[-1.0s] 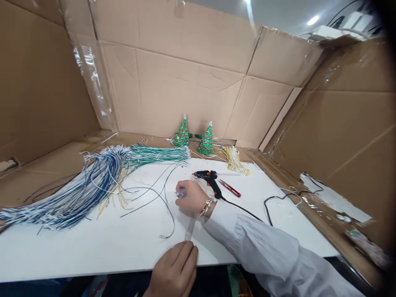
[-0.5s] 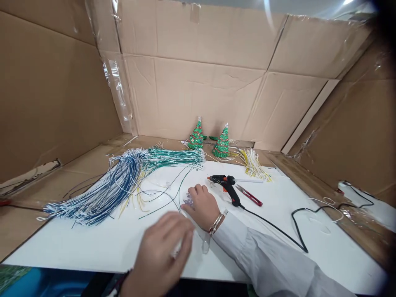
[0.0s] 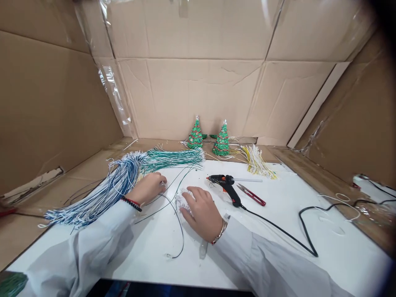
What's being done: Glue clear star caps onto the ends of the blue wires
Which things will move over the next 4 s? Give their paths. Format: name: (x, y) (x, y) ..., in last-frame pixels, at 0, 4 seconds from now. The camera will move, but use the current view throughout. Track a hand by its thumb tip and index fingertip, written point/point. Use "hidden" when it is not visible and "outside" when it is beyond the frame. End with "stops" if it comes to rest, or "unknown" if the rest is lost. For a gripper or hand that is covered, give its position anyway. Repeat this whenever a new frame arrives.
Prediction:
green wire bundle: (172, 158) (172, 108)
left hand: (164, 186)/(167, 185) (179, 110)/(172, 110)

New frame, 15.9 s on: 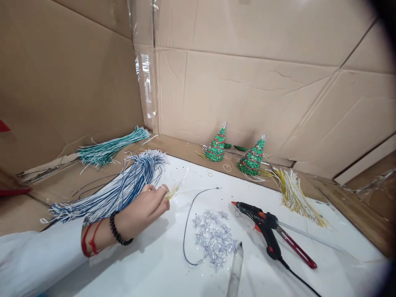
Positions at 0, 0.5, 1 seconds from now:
small bunch of yellow wires: (170, 194) (156, 151) (175, 158)
left hand: (166, 201)/(164, 210) (167, 158)/(166, 167) (186, 164)/(180, 178)

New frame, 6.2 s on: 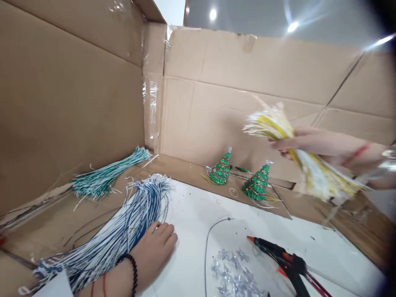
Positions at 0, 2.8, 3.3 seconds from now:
thick yellow and white wire bundle: (300, 153) (174, 158) (174, 158)
stray pale wire strands: (278, 200) hidden (162, 209)
left hand: (170, 244)/(174, 246) (174, 218)/(180, 200) (166, 212)/(169, 237)

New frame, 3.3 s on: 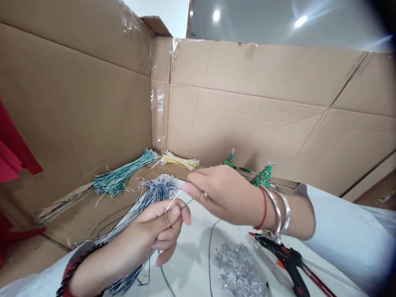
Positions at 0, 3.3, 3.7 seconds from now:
stray pale wire strands: (176, 205) (166, 170) (166, 170)
black hot glue gun: (285, 258) hidden (283, 238)
left hand: (180, 207)/(183, 228) (213, 243)/(216, 234) outside

